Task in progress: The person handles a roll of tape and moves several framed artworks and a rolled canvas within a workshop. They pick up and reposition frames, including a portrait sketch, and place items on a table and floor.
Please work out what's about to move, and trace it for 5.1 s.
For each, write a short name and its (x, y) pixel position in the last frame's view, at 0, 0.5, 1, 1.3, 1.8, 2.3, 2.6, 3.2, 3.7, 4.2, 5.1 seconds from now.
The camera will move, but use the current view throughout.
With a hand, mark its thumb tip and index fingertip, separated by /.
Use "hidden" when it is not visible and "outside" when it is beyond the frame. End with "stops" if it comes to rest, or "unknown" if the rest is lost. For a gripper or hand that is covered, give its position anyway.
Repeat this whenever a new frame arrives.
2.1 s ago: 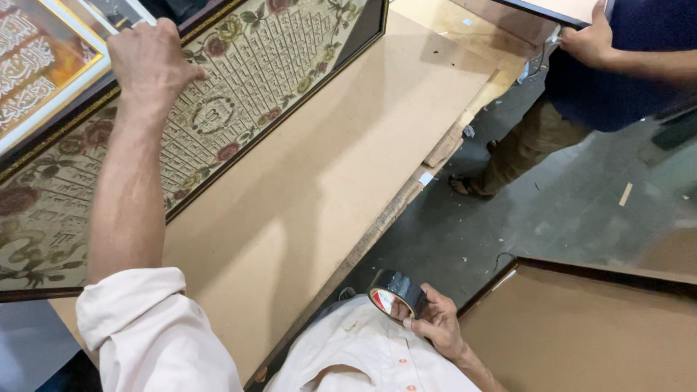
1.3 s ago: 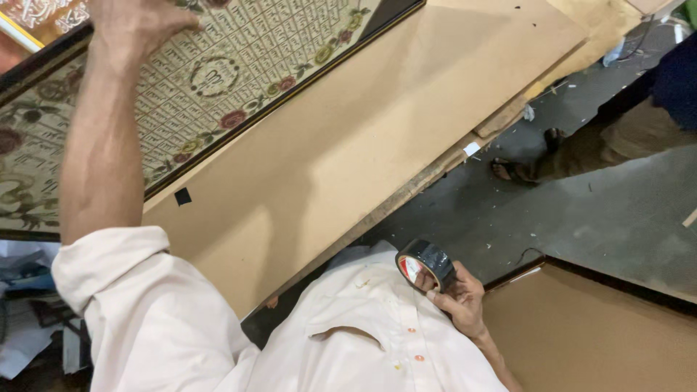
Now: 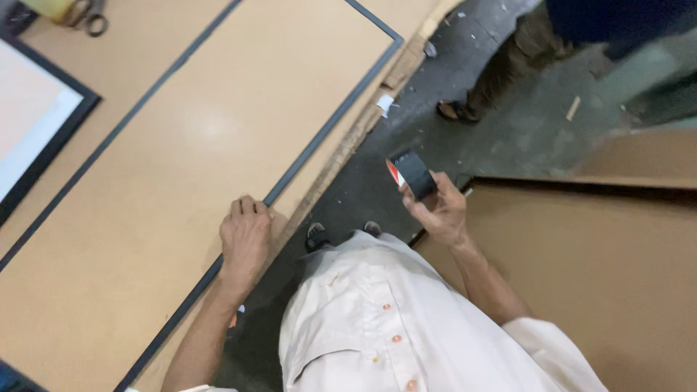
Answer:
black tape roll: (411, 175) (427, 170) (431, 195) (422, 206) (415, 213) (408, 208) (403, 206) (413, 192) (414, 189) (424, 184) (424, 201)
long framed calligraphy artwork: (185, 180) (197, 161) stops
left hand: (262, 221)/(256, 205) (423, 208)/(423, 144) (406, 195)/(444, 179) (407, 200)/(429, 190) (397, 205)/(412, 179) (396, 210)/(388, 196) (392, 192)/(379, 180) (409, 195)/(399, 168) (411, 196)/(406, 166) (427, 199)/(414, 164) (407, 207)/(420, 187)
right hand: (407, 201)/(414, 185) (408, 196)/(425, 173) (427, 221)/(432, 195) (416, 229)/(422, 203) (411, 237)/(418, 211) (399, 235)/(409, 210) (393, 228)/(406, 219) (400, 215)/(414, 189) (396, 218)/(412, 189) (409, 212)/(428, 186) (416, 217)/(424, 210)

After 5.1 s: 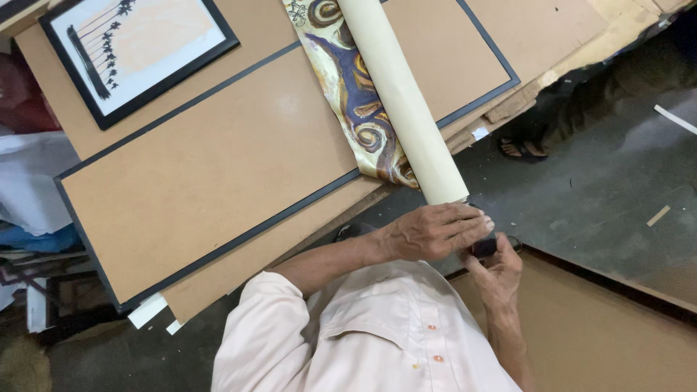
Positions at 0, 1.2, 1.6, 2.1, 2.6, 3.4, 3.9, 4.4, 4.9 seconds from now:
black tape roll: (482, 240) (467, 243) (472, 240) (445, 247) (412, 259) (391, 266) (399, 267) (410, 265) (410, 249)
left hand: (466, 239)/(488, 224) (454, 242)/(458, 223) (471, 264)/(477, 224) (438, 272)/(443, 249) (398, 283)/(404, 262) (379, 291)/(378, 261) (381, 287)/(383, 264) (392, 287)/(392, 252) (394, 278)/(386, 234)
right hand: (465, 253)/(476, 249) (453, 259)/(468, 254) (448, 267)/(466, 251) (417, 272)/(441, 261) (388, 284)/(409, 273) (371, 290)/(387, 280) (374, 287)/(393, 279) (391, 283)/(406, 276) (395, 275)/(404, 266)

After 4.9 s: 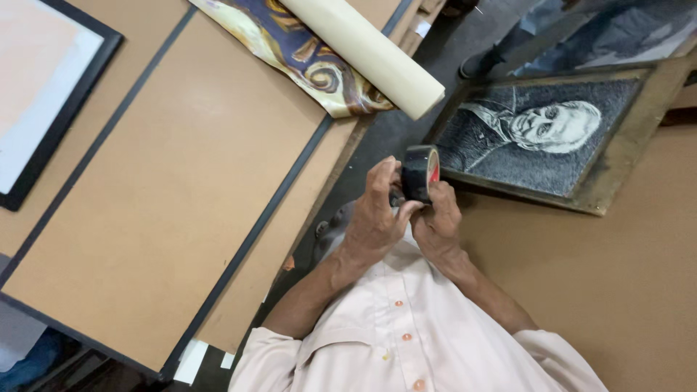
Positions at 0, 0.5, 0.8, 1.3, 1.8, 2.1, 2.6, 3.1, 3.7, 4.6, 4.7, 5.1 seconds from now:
black tape roll: (420, 173) (428, 181) (426, 185) (417, 191) (410, 195) (406, 188) (404, 189) (404, 188) (412, 186) (422, 181) (423, 181) (418, 181)
left hand: (419, 207)/(395, 168) (415, 209)/(389, 166) (404, 198)/(405, 182) (388, 201)/(392, 199) (379, 210)/(382, 213) (379, 199)/(376, 203) (374, 187)/(368, 188) (410, 211)/(384, 166) (408, 210)/(397, 191) (422, 206)/(408, 172) (425, 205)/(411, 175) (418, 209)/(395, 200)
right hand: (416, 206)/(422, 192) (409, 206)/(422, 196) (409, 208)/(422, 197) (404, 211)/(412, 207) (403, 220)/(406, 212) (402, 217)/(403, 205) (392, 216)/(407, 199) (398, 217)/(407, 205) (399, 217)/(412, 203) (405, 210)/(422, 198) stops

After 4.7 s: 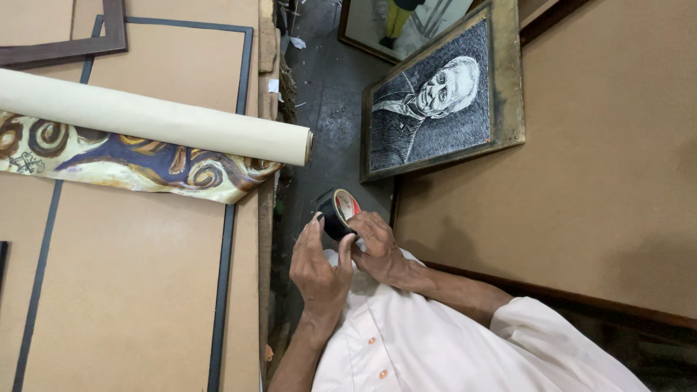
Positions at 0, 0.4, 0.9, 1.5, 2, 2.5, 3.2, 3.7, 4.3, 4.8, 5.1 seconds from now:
black tape roll: (339, 212) (338, 212) (341, 213) (336, 220) (346, 159) (451, 5) (378, 169) (338, 227) (350, 199) (365, 167) (355, 180)
left hand: (349, 234)/(317, 219) (343, 242)/(317, 247) (317, 239)/(310, 239) (318, 252)/(308, 241) (316, 259)/(314, 250) (327, 266)/(322, 290) (329, 248)/(323, 243) (359, 245)/(321, 202) (368, 213)/(340, 174) (382, 179)/(351, 146) (373, 190)/(341, 163)
right hand: (345, 242)/(349, 225) (345, 245)/(348, 224) (344, 242)/(350, 225) (342, 248)/(345, 230) (340, 192)/(352, 176) (423, 21)/(437, 15) (371, 191)/(382, 178) (347, 258)/(346, 233) (461, 125)/(477, 105) (494, 61)/(520, 38) (503, 95)/(530, 79)

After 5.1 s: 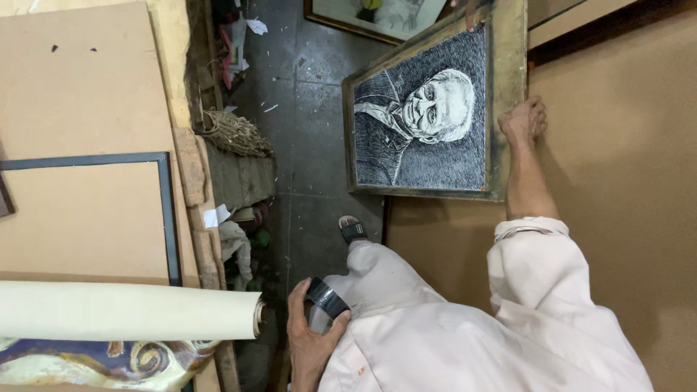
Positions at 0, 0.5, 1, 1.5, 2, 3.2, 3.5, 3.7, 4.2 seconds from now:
black tape roll: (325, 303) (325, 305) (337, 300) (321, 361) (351, 385) outside outside outside outside
framed black-and-white portrait of a man: (427, 115) (426, 116) (399, 115) (393, 163) (397, 292) outside outside outside outside
left hand: (346, 314)/(309, 281) (345, 317)/(307, 285) (356, 318)/(322, 278) (337, 386)/(315, 334) outside/(349, 354) outside outside outside outside
right hand: (504, 117)/(539, 96) (500, 114)/(536, 99) (446, 108)/(452, 98) (431, 187)/(439, 169) (434, 358)/(445, 338) outside outside outside outside

